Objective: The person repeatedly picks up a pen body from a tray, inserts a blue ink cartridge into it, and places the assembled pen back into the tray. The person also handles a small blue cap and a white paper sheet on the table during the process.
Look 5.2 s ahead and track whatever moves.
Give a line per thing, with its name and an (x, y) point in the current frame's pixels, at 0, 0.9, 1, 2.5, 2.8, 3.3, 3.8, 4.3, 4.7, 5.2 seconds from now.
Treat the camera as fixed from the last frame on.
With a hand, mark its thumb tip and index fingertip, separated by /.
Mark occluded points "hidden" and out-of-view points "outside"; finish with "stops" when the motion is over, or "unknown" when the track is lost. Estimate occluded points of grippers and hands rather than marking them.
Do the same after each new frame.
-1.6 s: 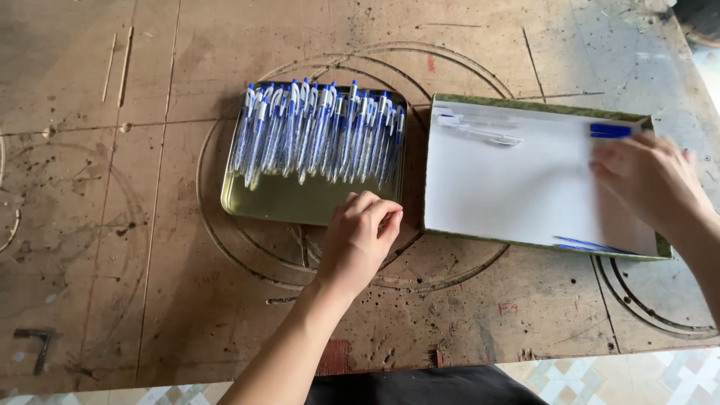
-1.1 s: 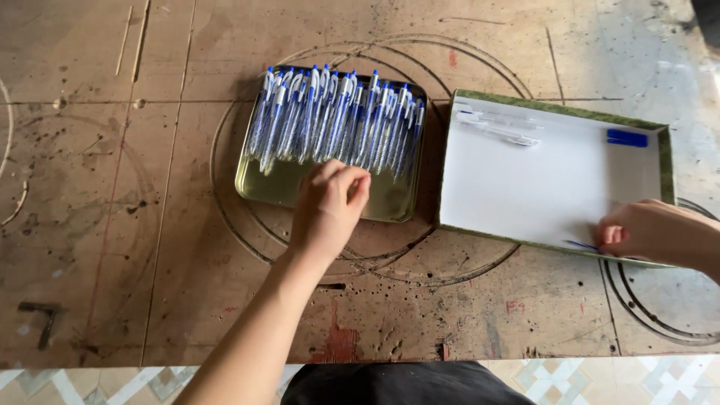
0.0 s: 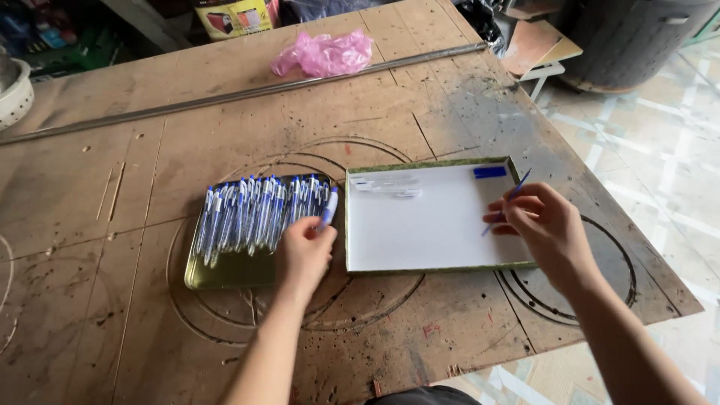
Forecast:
blue ink cartridge: (507, 201) (504, 193) (497, 194) (476, 212) (487, 215) (489, 208) (502, 183) (571, 128) (510, 164) hidden
clear pen body with white clip: (327, 214) (463, 226) (462, 224) (446, 228) (453, 233) (428, 232) (414, 236) (401, 246) (332, 233) (321, 225)
blue pen cap plunger: (334, 191) (438, 183) (437, 182) (424, 188) (439, 188) (446, 199) (444, 196) (511, 151) (486, 171) (488, 187)
left hand: (329, 229)/(332, 225) (474, 206)/(464, 199) (471, 205)/(466, 198) (453, 214)/(441, 204) (460, 221)/(457, 208) (449, 232)/(430, 226) (434, 236)/(418, 227) (412, 236)/(414, 227) (341, 231)/(345, 226) (329, 223)/(333, 219)
right hand: (505, 205)/(503, 202) (491, 195)/(495, 196) (484, 197)/(484, 197) (462, 215)/(454, 202) (475, 213)/(467, 204) (458, 211)/(450, 209) (452, 188)/(444, 188) (522, 137)/(520, 139) (495, 166)/(496, 165) (482, 178)/(491, 173)

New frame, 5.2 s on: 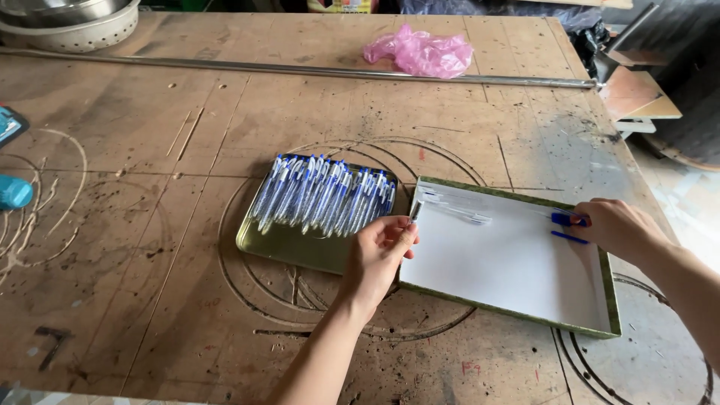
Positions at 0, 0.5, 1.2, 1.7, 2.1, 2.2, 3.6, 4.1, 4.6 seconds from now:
blue ink cartridge: hidden hidden (584, 269) (562, 222) (575, 199) (613, 169) (508, 161) (548, 196) (503, 244)
clear pen body with white clip: (408, 231) (451, 257) (508, 239) (523, 204) (533, 188) (563, 159) (464, 201) stops
blue ink cartridge: hidden hidden hidden (517, 230) (521, 222) (525, 219) (364, 217) (468, 234) (405, 234)
left hand: (415, 231)/(417, 228) (465, 246)/(462, 240) (492, 214)/(482, 201) (508, 249)/(502, 239) (513, 250)/(507, 243) (512, 250)/(506, 242) (373, 251)/(373, 241) (445, 265)/(446, 260) (401, 272)/(400, 266)
right hand: (567, 227)/(577, 224) (582, 230)/(579, 224) (542, 268)/(535, 258) (521, 216)/(518, 213) (535, 205)/(533, 196) (557, 178)/(558, 168) (488, 174)/(488, 174) (503, 203)/(496, 197) (488, 273)/(483, 268)

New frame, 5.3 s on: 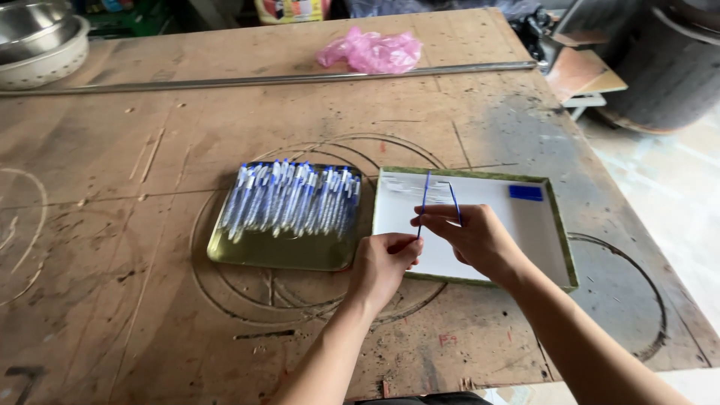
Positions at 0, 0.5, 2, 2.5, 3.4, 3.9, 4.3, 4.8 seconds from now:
blue ink cartridge: (457, 208) (516, 246) (483, 179) (497, 184) (486, 204) (469, 207) (481, 185) (525, 160)
blue ink cartridge: (423, 205) (503, 265) (508, 275) (508, 275) hidden hidden hidden hidden
clear pen body with white clip: hidden hidden (428, 196) (442, 235) (451, 217) (442, 223) (441, 210) (434, 208)
blue pen cap plunger: hidden hidden (450, 168) (440, 170) (420, 172) (413, 178) (417, 175) (412, 172)
left hand: (421, 243)/(423, 242) (362, 207)/(366, 207) (421, 214)/(416, 199) (448, 215)/(462, 218) (437, 193)/(438, 190) (432, 196)/(430, 196) (452, 198)/(440, 188) (445, 196)/(433, 190)
right hand: (423, 218)/(416, 214) (517, 268)/(518, 266) (461, 180)/(450, 179) (462, 190)/(455, 198) (458, 195)/(448, 192) (444, 201)/(437, 201) (454, 180)/(447, 188) (493, 166)/(471, 160)

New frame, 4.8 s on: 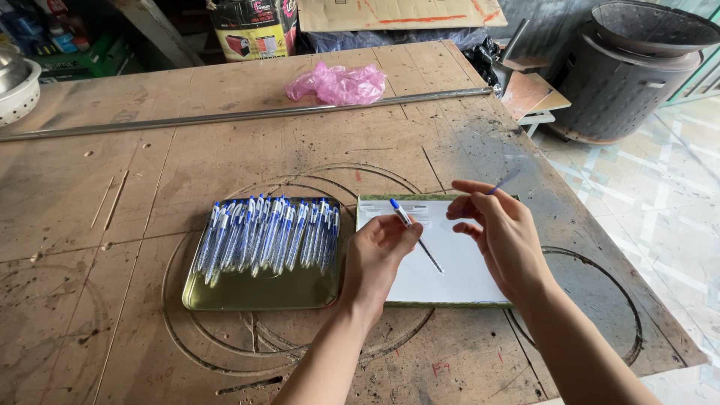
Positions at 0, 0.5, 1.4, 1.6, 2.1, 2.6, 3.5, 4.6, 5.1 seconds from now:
blue ink cartridge: (498, 187) (457, 203) (489, 184) (497, 170) (503, 197) (499, 218) (488, 271) (545, 61) (493, 125)
clear pen body with white clip: (417, 237) (414, 243) (430, 252) (430, 262) (374, 266) (366, 270) (433, 244) (467, 81) (450, 135)
blue pen cap plunger: (394, 205) (427, 209) (446, 209) (450, 200) (494, 215) (494, 220) stops
blue ink cartridge: hidden hidden hidden hidden hidden hidden hidden (427, 206) (368, 214)
left hand: (427, 225)/(415, 219) (436, 237)/(418, 233) (449, 239)/(435, 236) (444, 246)/(443, 246) (383, 252)/(387, 260) (373, 254)/(377, 262) (433, 231)/(422, 208) (430, 238)/(429, 231) (373, 246)/(376, 245)
right hand: (470, 194)/(448, 188) (426, 217)/(425, 215) (449, 198)/(447, 196) (460, 180)/(458, 182) (491, 209)/(492, 206) (496, 222)/(505, 220) (454, 284)/(445, 270) (455, 94)/(462, 94) (443, 143)/(442, 141)

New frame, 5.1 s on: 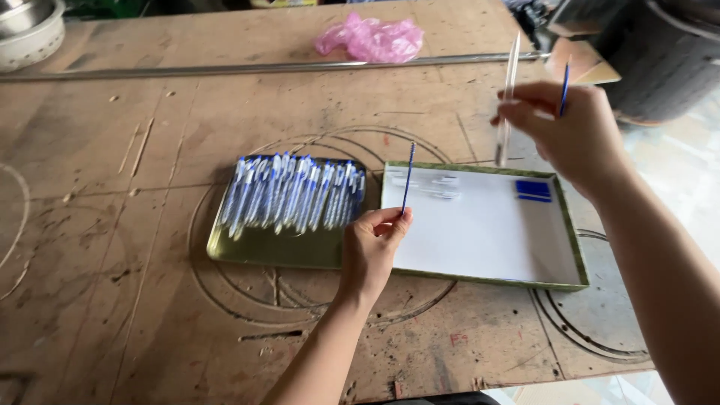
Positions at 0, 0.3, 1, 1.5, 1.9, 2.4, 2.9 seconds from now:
blue ink cartridge: (565, 90) (456, 159) (476, 130) (540, 130) (432, 222) (436, 190) (514, 223)
clear pen body with white clip: (509, 99) (440, 172) (431, 177) stops
blue ink cartridge: (407, 180) (353, 191) (396, 182) (447, 192) (398, 196) (400, 196) (504, 235)
left hand: (411, 214)/(411, 213) (358, 226)/(356, 222) (395, 216)/(394, 219) (445, 226)/(441, 228) (404, 232)/(403, 233) (403, 233)/(406, 233) (384, 202)/(387, 200)
right hand: (502, 107)/(500, 105) (443, 177)/(444, 176) (438, 145)/(436, 151) (482, 144)/(473, 149) (422, 250)/(426, 248) (407, 206)/(399, 210) (516, 245)/(514, 242)

